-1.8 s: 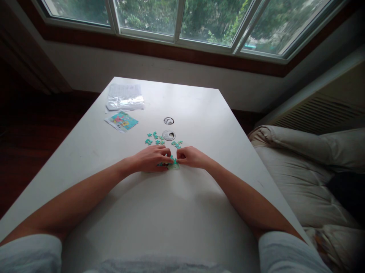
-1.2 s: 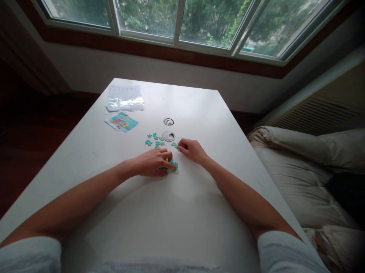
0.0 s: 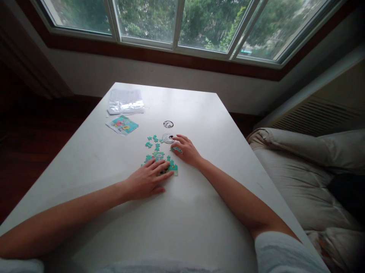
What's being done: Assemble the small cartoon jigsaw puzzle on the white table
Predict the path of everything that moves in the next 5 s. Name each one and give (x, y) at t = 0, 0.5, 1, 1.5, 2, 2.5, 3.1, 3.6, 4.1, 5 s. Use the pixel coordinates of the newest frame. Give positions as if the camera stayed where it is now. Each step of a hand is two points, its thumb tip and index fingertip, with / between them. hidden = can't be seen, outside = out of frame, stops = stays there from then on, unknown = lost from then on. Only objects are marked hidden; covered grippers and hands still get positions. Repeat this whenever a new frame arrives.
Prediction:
partly assembled cartoon jigsaw puzzle: (160, 164) (157, 163) (158, 163) (160, 163) (158, 162) (161, 164) (164, 164) (168, 168) (170, 170) (174, 173)
teal jigsaw piece: hidden (175, 146) (173, 147) (173, 146) (173, 147) (174, 147) (174, 146) (173, 147) (169, 154) (170, 150)

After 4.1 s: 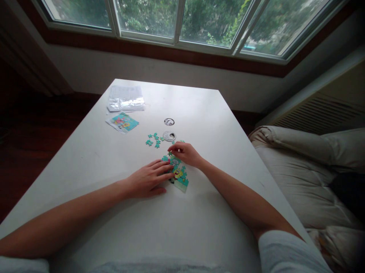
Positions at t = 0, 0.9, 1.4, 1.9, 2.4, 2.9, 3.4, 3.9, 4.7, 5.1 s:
partly assembled cartoon jigsaw puzzle: (171, 168) (175, 171) (166, 164) (166, 164) (166, 163) (165, 162) (165, 161) (165, 162) (165, 164) (165, 167)
teal jigsaw piece: (170, 152) (171, 148) (174, 145) (171, 150) (173, 147) (173, 146) (172, 148) (172, 147) (183, 142) (183, 142)
right hand: (173, 152)/(169, 152) (174, 148)/(169, 147) (177, 147)/(175, 147) (172, 151)/(172, 151) (175, 149)/(174, 148) (174, 147)/(173, 146) (173, 148)/(170, 147) (174, 148)/(171, 147) (189, 140)/(186, 139) (185, 141)/(183, 140)

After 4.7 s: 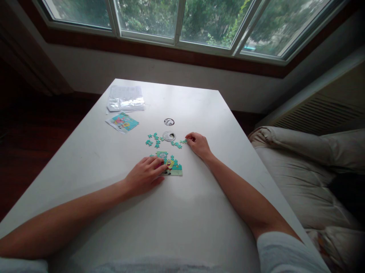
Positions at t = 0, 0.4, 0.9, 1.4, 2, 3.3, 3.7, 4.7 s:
teal jigsaw piece: (175, 144) (175, 144) (175, 144) (175, 144) hidden (171, 152) (169, 154) (170, 154)
bunch of loose teal jigsaw pieces: (153, 140) (153, 140) (160, 141) stops
left hand: (162, 177)/(169, 168) (157, 157)/(159, 149) (159, 150)/(161, 137) (157, 146)/(163, 137) (148, 142)/(151, 143) (161, 167)/(168, 162) stops
right hand: (189, 140)/(186, 139) (185, 141)/(183, 140) (181, 144)/(179, 143) (184, 142)/(182, 142) (173, 151)/(170, 146) (174, 151)/(173, 151) (171, 156)/(170, 156) (171, 156)/(170, 155)

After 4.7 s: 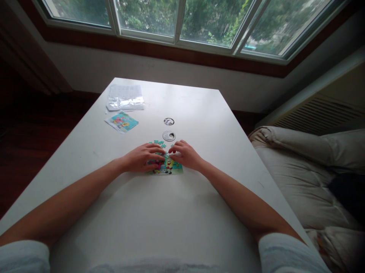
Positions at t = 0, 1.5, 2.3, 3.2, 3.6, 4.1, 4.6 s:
left hand: (159, 167)/(167, 162) (159, 166)/(167, 162) (160, 165)/(168, 161) (161, 166)/(168, 161) (161, 159)/(165, 154) (163, 164)/(169, 157) (161, 165)/(168, 160)
right hand: (171, 156)/(170, 155) (175, 150)/(172, 148) (173, 153)/(171, 153) (170, 152)/(170, 152) (172, 150)/(170, 151) (171, 150)/(169, 146) (172, 148)/(173, 148)

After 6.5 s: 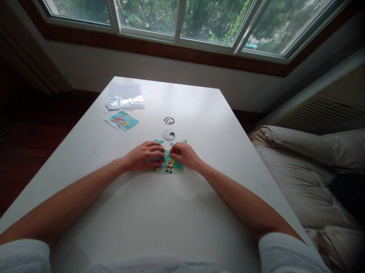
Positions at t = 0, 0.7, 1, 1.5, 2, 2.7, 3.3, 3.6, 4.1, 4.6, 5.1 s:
teal jigsaw piece: hidden hidden hidden (177, 144) (177, 144) (177, 144) (177, 145) (177, 145) (174, 147) (170, 151) (170, 152)
left hand: (161, 165)/(166, 158) (161, 165)/(168, 159) (156, 154)/(161, 152) (152, 151)/(154, 151) (160, 168)/(168, 159) (154, 170)/(169, 164) (155, 170)/(169, 166) stops
right hand: (171, 155)/(172, 155) (170, 153)/(172, 154) (176, 146)/(177, 148) (186, 139)/(185, 141) (191, 136)/(189, 137) (180, 144)/(179, 141) (178, 147)/(177, 144) (178, 147)/(178, 144) (177, 147)/(174, 147) (173, 150)/(170, 151) (171, 150)/(170, 151)

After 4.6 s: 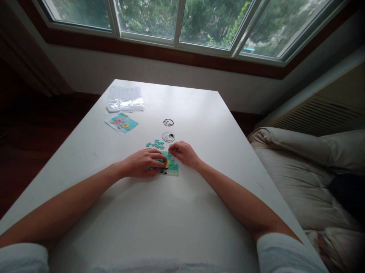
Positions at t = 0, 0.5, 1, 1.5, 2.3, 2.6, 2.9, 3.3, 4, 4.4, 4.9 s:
left hand: (157, 171)/(167, 169) (157, 171)/(167, 169) (157, 171)/(167, 169) (156, 168)/(165, 168) (156, 168)/(164, 166) (157, 168)/(164, 166) (157, 168)/(164, 166) (157, 168)/(164, 166) (157, 168)/(164, 166) (156, 167)/(164, 166) (156, 166)/(160, 168)
right hand: (172, 152)/(170, 152) (171, 151)/(169, 153) (170, 152)/(169, 153) (188, 138)/(186, 139) (189, 139)/(185, 139) (184, 144)/(182, 142) (184, 144)/(182, 143) (183, 143)/(183, 144) (188, 149)/(186, 147) (185, 146)/(187, 148) (172, 153)/(164, 146)

